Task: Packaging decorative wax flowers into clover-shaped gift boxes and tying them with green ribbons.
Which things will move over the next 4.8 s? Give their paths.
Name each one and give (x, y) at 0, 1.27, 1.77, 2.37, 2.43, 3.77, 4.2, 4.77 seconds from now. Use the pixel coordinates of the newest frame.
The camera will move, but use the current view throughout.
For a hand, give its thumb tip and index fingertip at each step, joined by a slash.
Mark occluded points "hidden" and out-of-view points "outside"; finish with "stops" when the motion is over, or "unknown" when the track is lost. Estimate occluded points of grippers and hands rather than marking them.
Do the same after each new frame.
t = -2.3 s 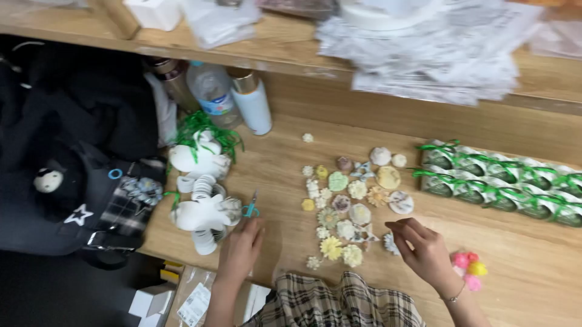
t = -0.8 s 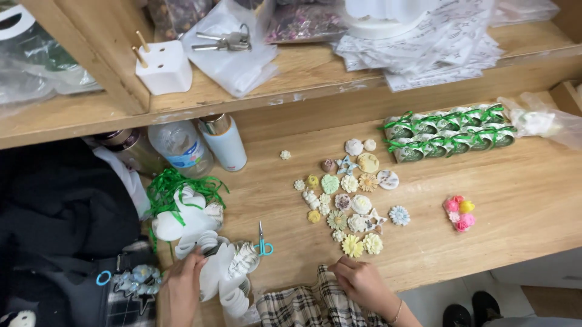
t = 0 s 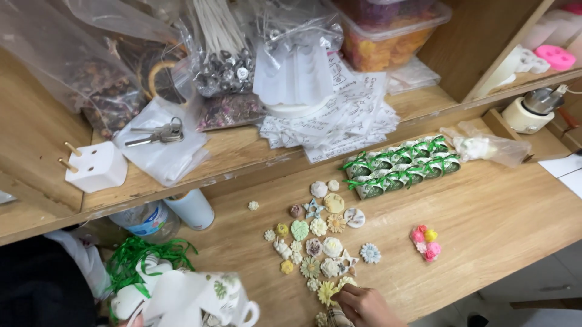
small printed translucent bag: (346, 141) (322, 136) (373, 126) (317, 263) (305, 271) (300, 313) (311, 307) (342, 314)
right hand: (342, 305)/(337, 300) (377, 117)/(365, 104) (436, 118)/(445, 113) (348, 240)/(342, 224) (330, 258)/(325, 234) (318, 319)/(316, 302) (341, 307)/(328, 297) (354, 315)/(343, 302)

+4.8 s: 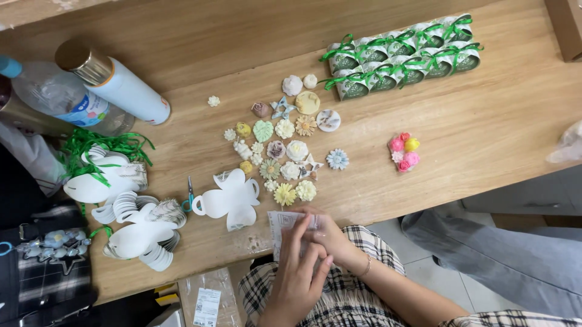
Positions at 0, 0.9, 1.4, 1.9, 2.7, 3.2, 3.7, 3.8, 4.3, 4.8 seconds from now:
small printed translucent bag: (289, 230) (277, 247) (262, 252) (261, 244) (239, 252) (231, 249) (227, 249) (226, 247) (228, 238) (236, 237)
pale blue wax flower: (337, 159) (337, 159) (346, 161) (321, 147) (274, 147) (281, 152) (271, 171) (272, 174) (248, 173) (262, 188)
left hand: (332, 261)/(320, 257) (291, 264)/(264, 212) (276, 265)/(249, 214) (275, 261)/(249, 208) (256, 265)/(222, 218) (247, 263)/(216, 215) (242, 263)/(211, 215) (240, 261)/(210, 214) (243, 251)/(210, 204) (249, 252)/(219, 205)
right hand: (298, 233)/(290, 221) (326, 197)/(323, 188) (338, 171)/(355, 151) (316, 163)/(332, 126) (298, 158)/(294, 115) (317, 135)/(284, 129) (299, 141)/(276, 156) (296, 143)/(279, 163) (273, 181)/(266, 163) (283, 184)/(280, 178)

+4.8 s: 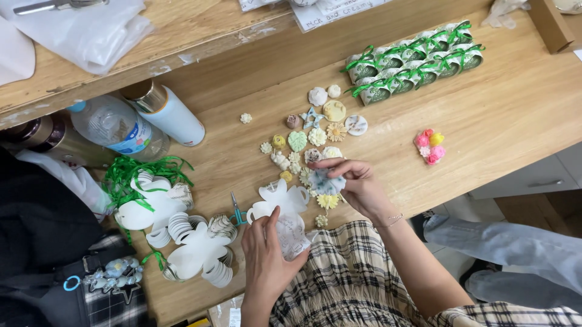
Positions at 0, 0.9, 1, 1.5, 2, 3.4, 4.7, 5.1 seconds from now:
small printed translucent bag: (292, 236) (287, 237) (286, 235) (296, 226) (307, 229) (295, 225) (300, 219) (305, 225)
pale blue wax flower: (326, 181) (315, 187) (314, 194) (300, 219) (309, 223) (302, 234) hidden (306, 232)
left hand: (305, 250)/(274, 206) (303, 251)/(260, 205) (301, 250)/(257, 203) (303, 251)/(264, 197) (316, 255)/(283, 192) (297, 228)/(291, 214) (300, 232)/(258, 197) (319, 245)/(261, 190)
right hand: (332, 181)/(332, 174) (329, 191)/(324, 178) (329, 195)/(322, 181) (316, 214)/(311, 204) (315, 216)/(315, 212) (316, 214)/(300, 216) (325, 210)/(321, 208) (326, 203)/(322, 204)

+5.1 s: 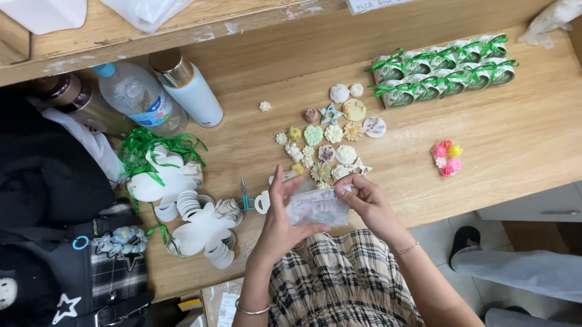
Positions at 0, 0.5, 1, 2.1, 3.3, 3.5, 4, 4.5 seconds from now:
clover-shaped paper gift box: (277, 192) (277, 192) (277, 192) (277, 192) (276, 206) (272, 208) (278, 208) (283, 202)
small printed translucent bag: (317, 208) (327, 207) (319, 230) (289, 227) (282, 202) (288, 201) (290, 202) hidden
left hand: (329, 228)/(279, 168) (337, 226)/(319, 184) (324, 238)/(311, 222) (282, 225)/(265, 217) (285, 209)/(264, 199) (282, 208)/(263, 199) (287, 209)/(271, 188) (293, 210)/(270, 185)
right hand: (340, 190)/(335, 191) (340, 185)/(336, 180) (333, 211)/(329, 204) (301, 227)/(295, 207) (294, 206)/(289, 190) (303, 207)/(303, 186) (300, 209)/(298, 195) (293, 212)/(293, 194)

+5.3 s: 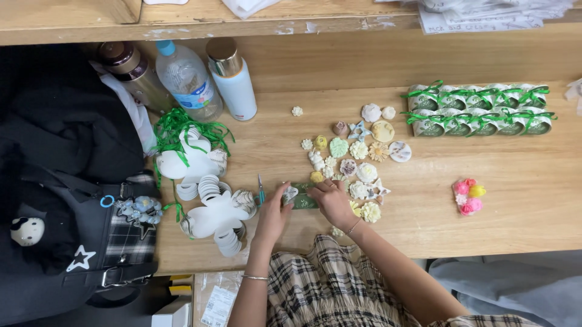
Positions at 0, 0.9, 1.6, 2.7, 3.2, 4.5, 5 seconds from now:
green ribbon: hidden hidden hidden hidden (171, 133) (336, 225) (335, 213)
left hand: (293, 206)/(289, 182) (310, 197)/(308, 183) (309, 197)/(306, 189) (198, 189)/(196, 184) (191, 142)/(187, 143) (300, 224)/(299, 221) (311, 217)/(305, 215)
right hand: (316, 199)/(309, 193) (323, 198)/(318, 183) (321, 200)/(319, 190) (304, 208)/(304, 193) (356, 240)/(353, 232) (333, 234)/(333, 223) (332, 218)/(329, 224)

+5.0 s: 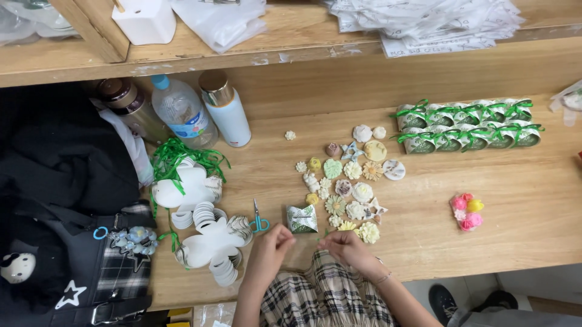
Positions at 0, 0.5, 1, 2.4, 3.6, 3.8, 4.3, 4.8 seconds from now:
green ribbon: (323, 239) (325, 243) (316, 227) (312, 225) (312, 203) (311, 204) (306, 215) (301, 235)
left hand: (299, 244)/(293, 242) (306, 220)/(298, 219) (299, 219)/(303, 210) (301, 216)/(299, 203) (309, 220)/(308, 206) (303, 217)/(305, 207) (299, 216)/(297, 216) (299, 227)/(299, 227)
right hand: (321, 244)/(319, 250) (313, 222)/(314, 224) (310, 219)/(310, 220) (323, 221)/(317, 215) (311, 211)/(305, 214) (312, 211)/(305, 213) (308, 223)/(302, 211) (309, 235)/(305, 228)

